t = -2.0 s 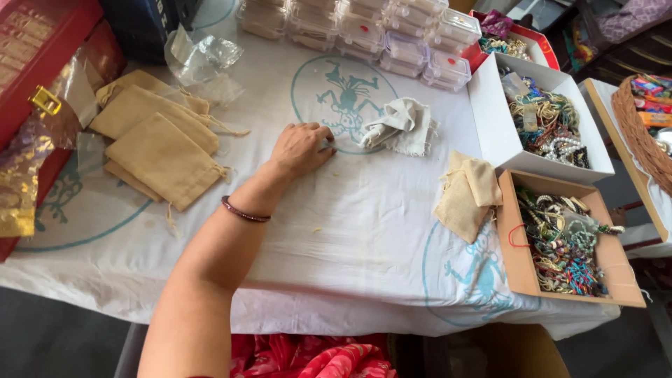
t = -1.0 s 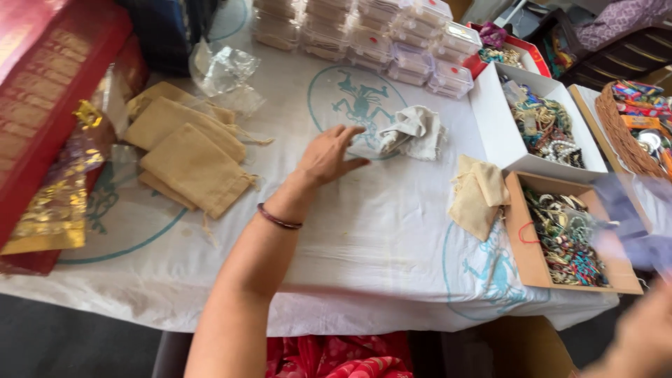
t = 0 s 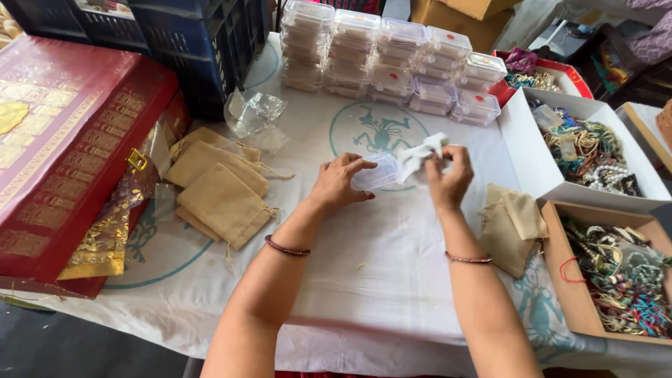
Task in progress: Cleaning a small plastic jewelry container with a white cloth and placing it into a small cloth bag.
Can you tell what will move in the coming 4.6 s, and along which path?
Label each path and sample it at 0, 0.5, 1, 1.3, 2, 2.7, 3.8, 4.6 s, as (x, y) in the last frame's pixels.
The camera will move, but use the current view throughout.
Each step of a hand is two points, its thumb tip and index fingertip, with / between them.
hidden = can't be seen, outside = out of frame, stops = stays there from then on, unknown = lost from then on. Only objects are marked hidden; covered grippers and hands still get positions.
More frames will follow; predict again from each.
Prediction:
small clear plastic container: (376, 173) (373, 177) (373, 180) (380, 176) (365, 178) (364, 181) (370, 173) (381, 171)
white wiping cloth: (422, 155) (399, 162) (394, 179) (415, 154) (381, 150) (377, 155) (401, 152) (375, 181)
left hand: (371, 199)/(372, 166) (377, 204)/(360, 145) (377, 205)/(361, 145) (381, 204)/(369, 144) (364, 154)/(358, 139) (361, 151)/(369, 154) (378, 183)/(371, 156) (369, 161)/(371, 155)
right hand: (430, 155)/(438, 153) (383, 178)/(388, 167) (401, 187)/(395, 183) (402, 169)/(405, 159) (369, 190)/(369, 161) (374, 195)/(368, 179) (394, 179)/(386, 169) (367, 200)/(364, 195)

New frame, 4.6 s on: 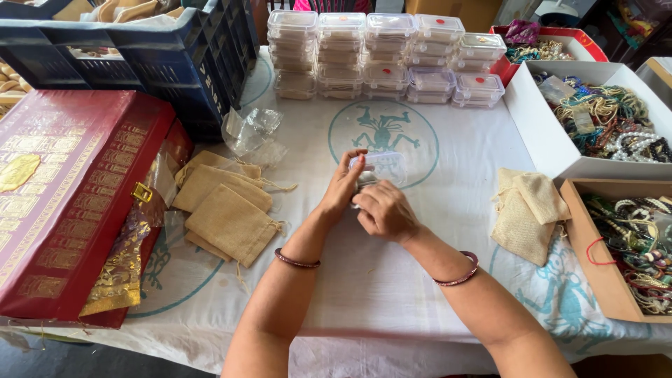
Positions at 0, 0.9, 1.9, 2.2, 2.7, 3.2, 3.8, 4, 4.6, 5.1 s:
small clear plastic container: (378, 168) (377, 164) (381, 172) (369, 174) (370, 159) (370, 154) (361, 165) (357, 172) (362, 172) (354, 177)
white wiping cloth: (368, 184) (366, 187) (405, 146) (380, 154) (387, 185) (414, 145) (386, 148) (382, 149) (399, 160) (371, 156)
left hand: (364, 160)/(367, 153) (354, 152)/(362, 152) (372, 188)/(372, 161) (372, 187)/(369, 160) (370, 168)/(363, 149) (365, 163)/(356, 156) (351, 153)/(356, 143) (352, 153)/(359, 146) (348, 153)/(357, 147) (339, 148)/(358, 149)
right hand: (367, 201)/(363, 197) (380, 183)/(368, 187) (414, 166)/(402, 153) (375, 179)/(369, 160) (395, 166)/(392, 152) (410, 161)/(417, 138) (373, 177)/(377, 147) (365, 187)/(364, 155) (395, 176)/(382, 179) (365, 185)/(351, 172)

